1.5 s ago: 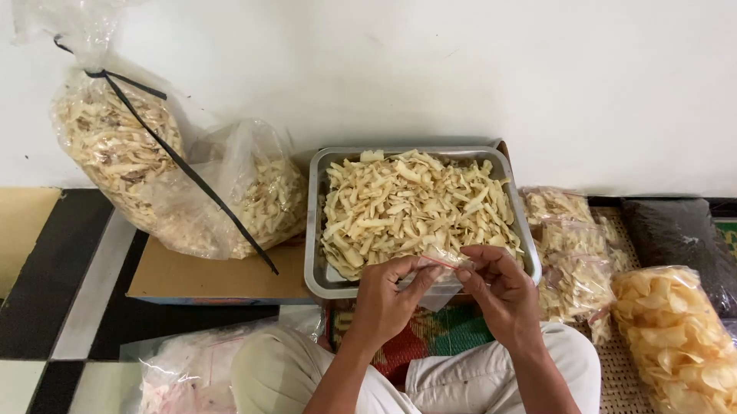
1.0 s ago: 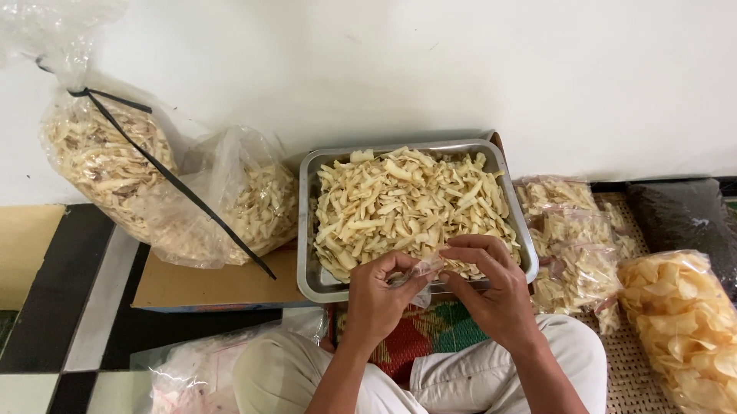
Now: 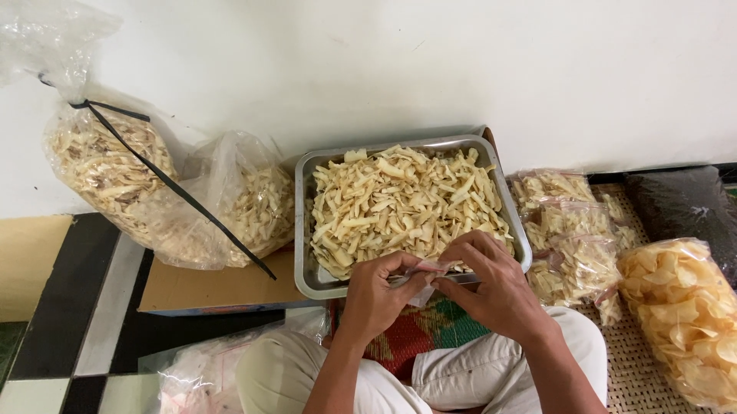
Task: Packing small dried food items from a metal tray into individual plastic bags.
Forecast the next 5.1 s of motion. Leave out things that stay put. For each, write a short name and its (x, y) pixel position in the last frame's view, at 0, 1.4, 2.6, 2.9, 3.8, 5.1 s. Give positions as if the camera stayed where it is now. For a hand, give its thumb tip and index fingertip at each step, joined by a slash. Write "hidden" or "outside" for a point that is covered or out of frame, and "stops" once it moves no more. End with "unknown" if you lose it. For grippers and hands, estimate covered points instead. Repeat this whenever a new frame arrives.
left hand: (430, 281)/(431, 270) (434, 279)/(426, 250) (440, 274)/(425, 257) stops
right hand: (437, 284)/(441, 264) (455, 264)/(447, 262) (435, 225)/(426, 213) (446, 217)/(439, 209) (439, 222)/(425, 211) (447, 224)/(439, 219)

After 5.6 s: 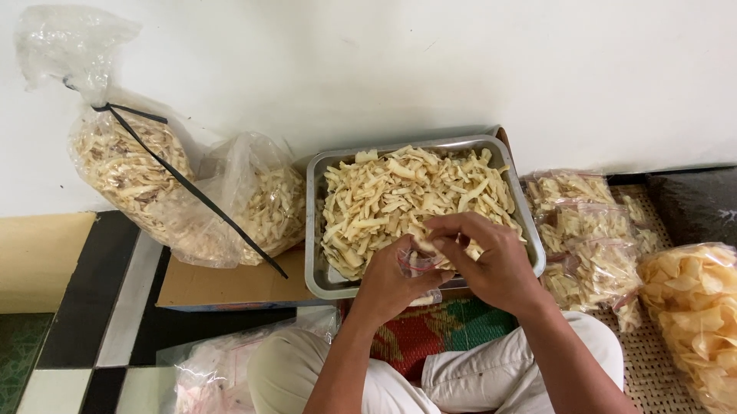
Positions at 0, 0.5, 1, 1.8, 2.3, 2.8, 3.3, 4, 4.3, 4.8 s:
bunch of pale dried chips: (425, 247) (412, 260) (409, 257) hidden hidden hidden hidden hidden hidden hidden
bunch of pale dried chips: hidden hidden hidden hidden hidden (471, 233) (430, 234) (421, 244) (419, 249) (411, 259)
right hand: (441, 241)/(428, 226) (457, 217)/(442, 215) (443, 237)/(433, 222) (451, 239)/(434, 231) (438, 254)/(432, 234) (451, 225)/(448, 218) (439, 234)/(439, 224) (430, 255)/(424, 238) (434, 254)/(423, 247) (434, 260)/(426, 263)

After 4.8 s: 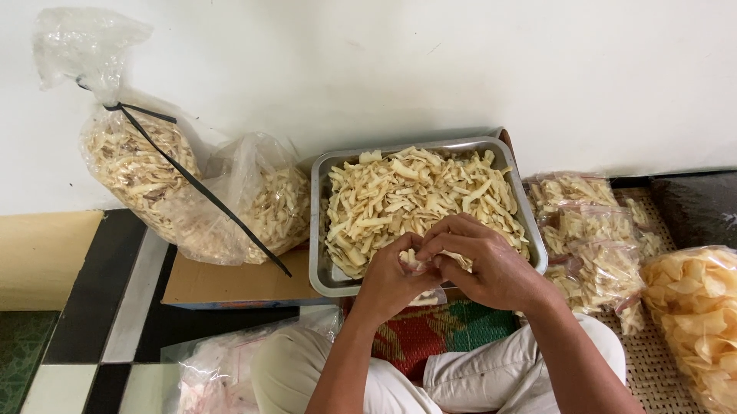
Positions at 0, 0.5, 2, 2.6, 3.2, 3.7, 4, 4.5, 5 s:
small clear zip bag: (423, 278) (423, 277) (420, 273) (424, 276) (425, 278) (425, 278) (424, 278) (425, 278) (433, 264)
bunch of pale dried chips: hidden hidden hidden (473, 238) (432, 252) (426, 263) hidden hidden hidden
left hand: (449, 272)/(433, 259) (445, 268)/(433, 256) (441, 261)/(425, 246) (445, 271)/(432, 254) (448, 272)/(438, 253) (447, 275)/(436, 259) (447, 277)/(438, 257) (442, 268)/(432, 255) (436, 281)/(437, 248)
right hand: (437, 260)/(429, 263) (433, 252)/(422, 248) (447, 255)/(441, 240) (452, 231)/(444, 215) (436, 258)/(428, 244) (433, 256)/(428, 259) (437, 254)/(421, 257) (432, 268)/(421, 257) (440, 255)/(431, 243)

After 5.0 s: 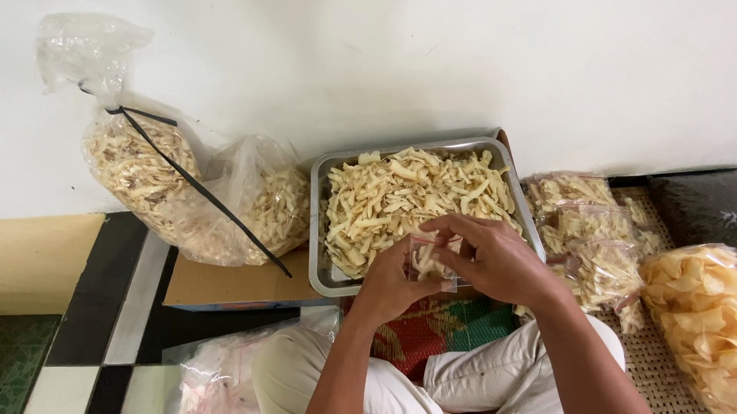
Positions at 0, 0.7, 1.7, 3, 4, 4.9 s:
bunch of pale dried chips: hidden hidden hidden (448, 227) (428, 243) (419, 250)
left hand: (434, 280)/(435, 248) (440, 283)/(438, 255) (443, 275)/(434, 255) (446, 280)/(436, 264) stops
right hand: (438, 254)/(428, 243) (431, 260)/(431, 257) (452, 237)/(447, 228) (472, 225)/(463, 215) (437, 248)/(434, 234) (443, 250)/(428, 245)

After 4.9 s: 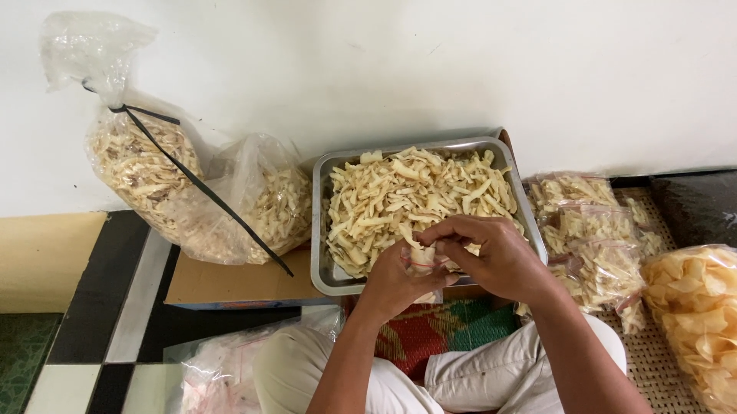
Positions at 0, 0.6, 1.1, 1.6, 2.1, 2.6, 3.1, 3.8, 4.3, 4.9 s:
bunch of pale dried chips: (420, 248) (419, 254) (432, 257) (432, 254) (427, 260) (424, 271) hidden hidden hidden hidden
left hand: (444, 283)/(435, 261) (439, 275)/(433, 260) (445, 279)/(438, 264) (449, 279)/(437, 259) (452, 281)/(439, 259) (448, 279)/(438, 255) (448, 281)/(437, 248) (439, 262)/(442, 244) (435, 266)/(436, 238) (433, 267)/(434, 236)
right hand: (445, 248)/(430, 243) (438, 244)/(434, 256) (428, 253)/(420, 250) (446, 232)/(444, 251) (441, 240)/(442, 258) (429, 265)/(437, 261) (437, 266)/(439, 263) (442, 252)/(437, 245) (441, 254)/(436, 247) (446, 259)/(443, 260)

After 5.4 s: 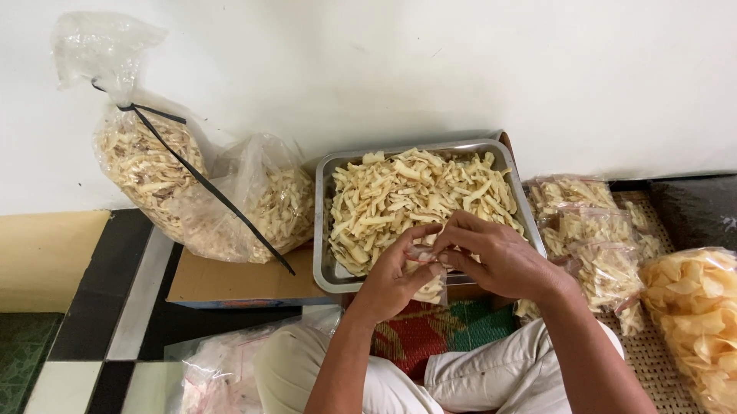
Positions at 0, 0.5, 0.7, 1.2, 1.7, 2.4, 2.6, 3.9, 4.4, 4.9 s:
small clear zip bag: (427, 274) (435, 270) (441, 263) (433, 266) (432, 264) (435, 265) (433, 265) (432, 273) stops
left hand: (435, 267)/(438, 228) (433, 254)/(438, 225) (419, 244)/(436, 233) (410, 237)/(432, 227) (419, 239)/(434, 230) (422, 242)/(423, 249) (420, 239)/(422, 248) (428, 246)/(428, 250) stops
right hand: (445, 255)/(441, 253) (448, 244)/(443, 244) (453, 237)/(450, 237) (449, 241)/(445, 236) (449, 235)/(447, 230) (458, 225)/(454, 211) (449, 236)/(444, 230) (443, 247)/(442, 254) stops

